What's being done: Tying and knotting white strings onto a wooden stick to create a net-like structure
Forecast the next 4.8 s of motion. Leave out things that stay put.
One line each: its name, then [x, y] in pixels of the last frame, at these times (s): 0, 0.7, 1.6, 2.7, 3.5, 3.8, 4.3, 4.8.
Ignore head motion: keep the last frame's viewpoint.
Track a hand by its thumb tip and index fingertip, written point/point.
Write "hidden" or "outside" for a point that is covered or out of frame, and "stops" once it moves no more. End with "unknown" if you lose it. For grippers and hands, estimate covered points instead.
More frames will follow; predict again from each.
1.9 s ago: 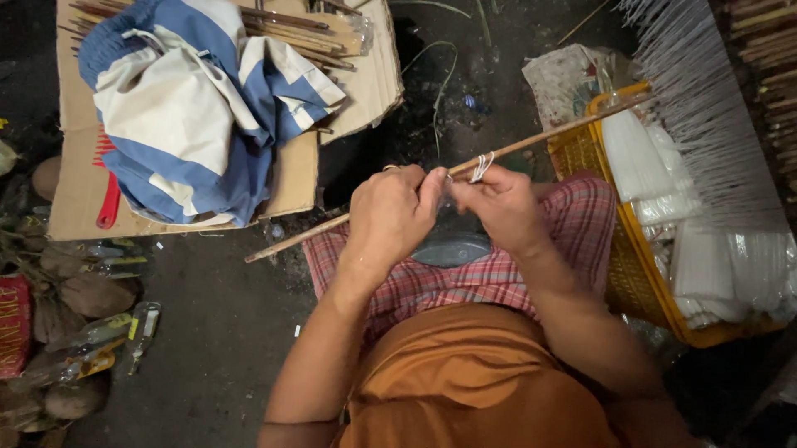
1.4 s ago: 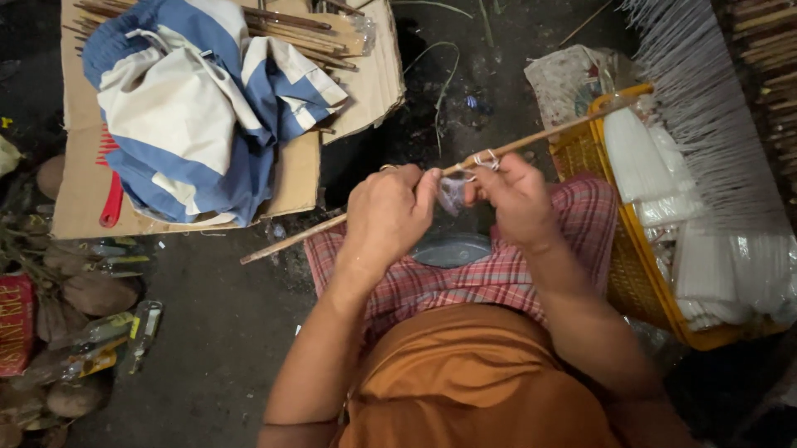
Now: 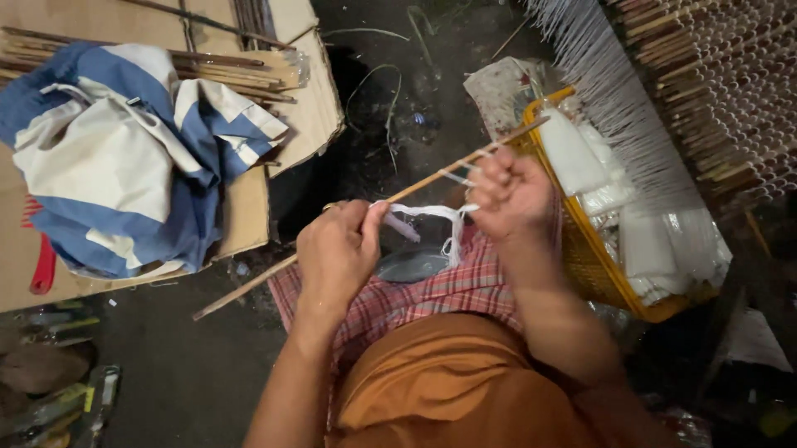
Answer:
long wooden stick with white string loops: [380, 207] [349, 165] [392, 168] [400, 162] [396, 166] stops
bundle of white strings: [405, 218] [353, 208] [371, 213] [366, 221] [361, 227] [360, 227] [362, 224] [355, 229]
left hand: [384, 206]/[369, 225] [332, 182]/[335, 174] [347, 198]/[333, 213] [352, 203]/[333, 231] stops
right hand: [512, 161]/[507, 168] [469, 180]/[468, 191] [398, 148]/[400, 158] [382, 195]/[378, 190] [368, 206]/[369, 196] [368, 204]/[369, 198] [387, 189]/[384, 191] [403, 180]/[397, 170]

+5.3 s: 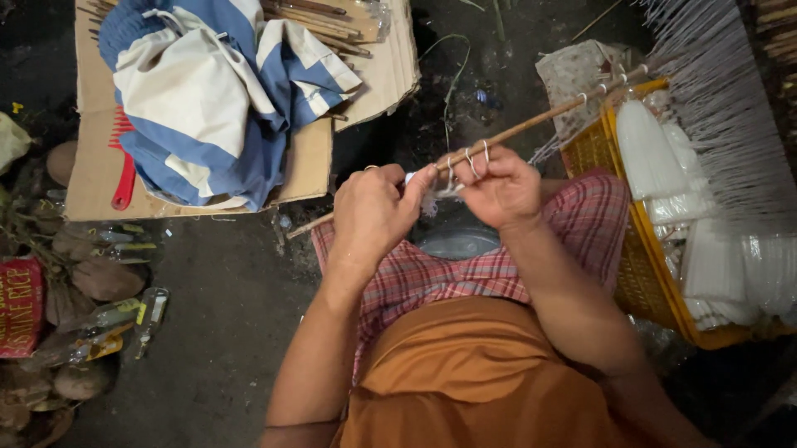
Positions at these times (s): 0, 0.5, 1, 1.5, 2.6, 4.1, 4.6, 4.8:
long wooden stick with white string loops: [479, 147] [461, 143] [452, 127] [444, 115] [495, 117] [497, 117] [498, 124] [494, 123]
bundle of white strings: [428, 195] [425, 192] [402, 191] [400, 173] [419, 185] [410, 195] stops
left hand: [431, 174]/[403, 197] [414, 171]/[385, 196] [395, 161]/[372, 191] [394, 154]/[375, 180] [400, 173]/[380, 196] [412, 172]/[381, 198] stops
right hand: [493, 168]/[483, 176] [557, 128]/[548, 127] [514, 170]/[511, 178] [470, 204]/[468, 201] [432, 171]/[429, 162] [468, 147]/[467, 149] [451, 172]/[439, 169] [450, 171]/[453, 170]

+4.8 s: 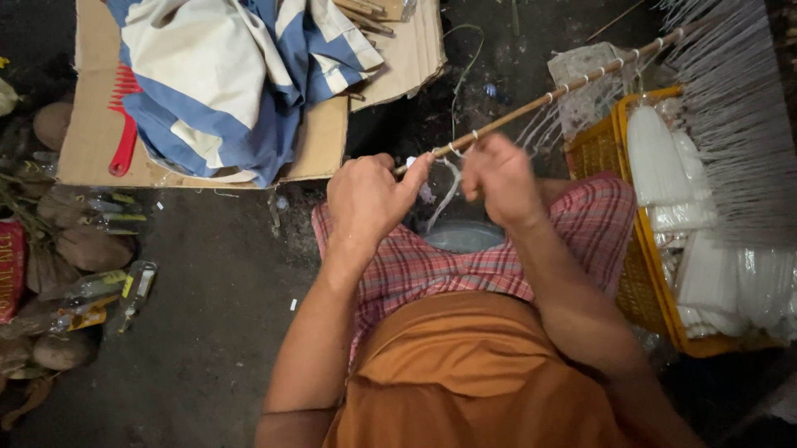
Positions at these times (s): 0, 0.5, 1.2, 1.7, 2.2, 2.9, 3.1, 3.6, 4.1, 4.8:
long wooden stick with white string loops: [518, 113] [519, 114] [524, 106] [524, 111] [521, 112] [518, 111] [518, 113] [558, 114] [535, 97] [532, 76]
bundle of white strings: [423, 185] [425, 185] [431, 186] [431, 195] [428, 192] [411, 178] [411, 177] [441, 189] [414, 170] [418, 165]
left hand: [431, 162]/[393, 186] [429, 157]/[396, 189] [423, 154]/[398, 186] [438, 161]/[392, 185] [436, 160]/[391, 184] [415, 163]/[387, 179] [417, 163]/[387, 181] [433, 165]/[401, 186] [422, 151]/[387, 175] [420, 134]/[388, 159]
right hand: [463, 161]/[467, 160] [437, 167]/[441, 167] [455, 158]/[447, 158] [461, 153]/[451, 156] [458, 154]/[449, 157] [488, 137]/[481, 138] [499, 137]/[495, 133] [536, 146]/[530, 157] [525, 164]/[520, 174] [459, 178]/[458, 181]

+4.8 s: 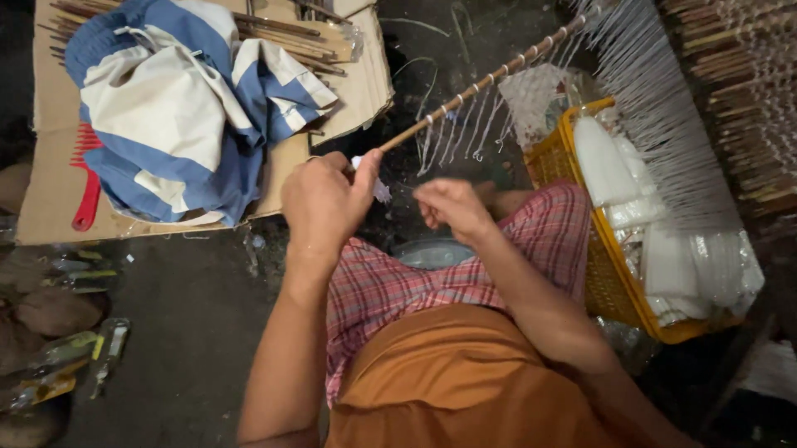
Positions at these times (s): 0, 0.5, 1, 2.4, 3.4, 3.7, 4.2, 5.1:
long wooden stick with white string loops: [467, 95] [485, 104] [492, 102] [494, 109] [492, 114] [484, 110] [485, 118] [499, 119]
bundle of white strings: [376, 184] [391, 186] [392, 186] [389, 197] stops
left hand: [374, 155]/[348, 182] [370, 170]/[341, 198] [374, 172]/[352, 202] [380, 176]/[357, 202] [392, 183]/[361, 201] [386, 181]/[354, 202] [383, 181]/[354, 202] [390, 181]/[365, 193]
right hand: [422, 193]/[421, 196] [410, 139]/[407, 147] [419, 159]/[417, 158] [421, 163]/[417, 166] [408, 180]/[404, 179] [422, 165]/[418, 168] [445, 151]/[435, 160] [469, 163]/[466, 165]

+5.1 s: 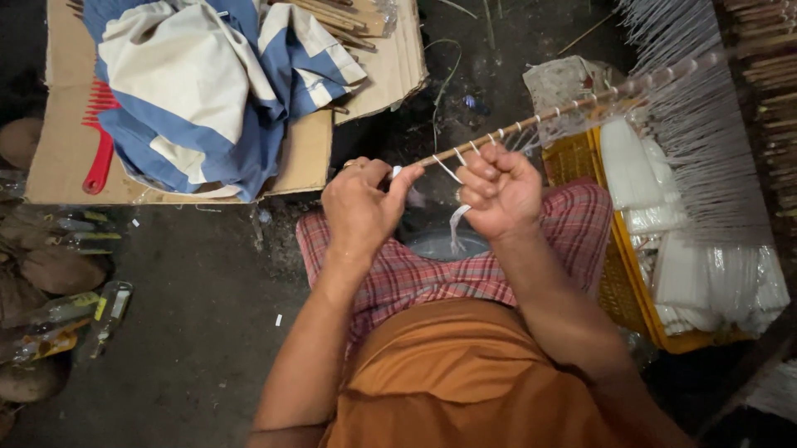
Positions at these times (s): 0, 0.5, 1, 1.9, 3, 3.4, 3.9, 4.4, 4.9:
long wooden stick with white string loops: [542, 117] [535, 70] [531, 68] [522, 95] [534, 95] [528, 95] [528, 97] [523, 101] [514, 112]
bundle of white strings: [411, 189] [400, 186] [410, 166] [395, 189] [403, 194] [400, 193] [401, 196] stops
left hand: [419, 172]/[390, 182] [408, 137]/[380, 152] [410, 133]/[387, 136] [401, 162]/[382, 163] stops
right hand: [500, 160]/[496, 162] [468, 183]/[467, 192] [478, 172]/[479, 170] [427, 178]/[427, 140] [491, 149]/[497, 121] [495, 149]/[499, 124] [504, 140]/[501, 126] [501, 134]/[494, 130] [472, 155]/[468, 148]

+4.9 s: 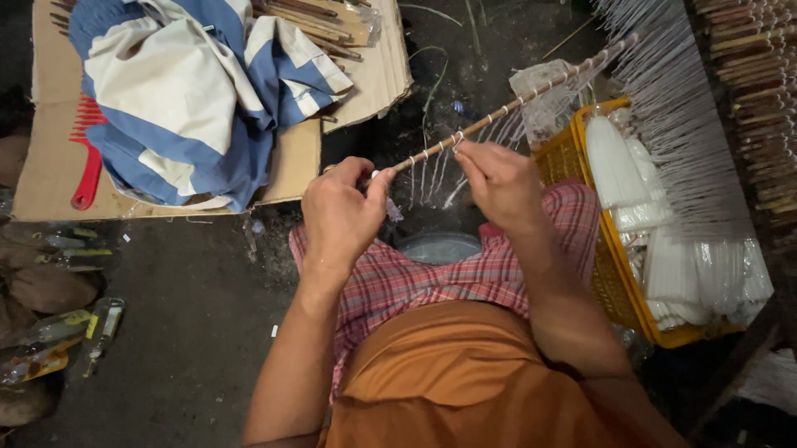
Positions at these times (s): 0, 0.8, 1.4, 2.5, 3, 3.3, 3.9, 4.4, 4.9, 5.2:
long wooden stick with white string loops: [498, 113] [489, 115] [483, 84] [473, 118] [474, 122] [473, 124] [470, 124] [473, 125] [481, 106] [493, 90]
bundle of white strings: [391, 204] [389, 201] [376, 189] [370, 207] [368, 210] [369, 213] [362, 212] [362, 215] [358, 189] hidden
left hand: [390, 171]/[373, 169] [386, 168]/[369, 166] [361, 159]/[345, 158] [353, 184]/[340, 179] [356, 186]/[341, 183] [357, 187]/[342, 183] [360, 186]/[344, 181] [360, 188]/[346, 183] [365, 185]/[352, 149] [372, 181]/[363, 146]
right hand: [460, 157]/[456, 150] [465, 160]/[455, 154] [494, 169]/[499, 169] [529, 128]/[536, 97] [501, 150]/[504, 120] [485, 160]/[484, 137] [452, 180]/[445, 158] [425, 199]/[415, 179] [402, 186]/[391, 186] [404, 160]/[403, 172]

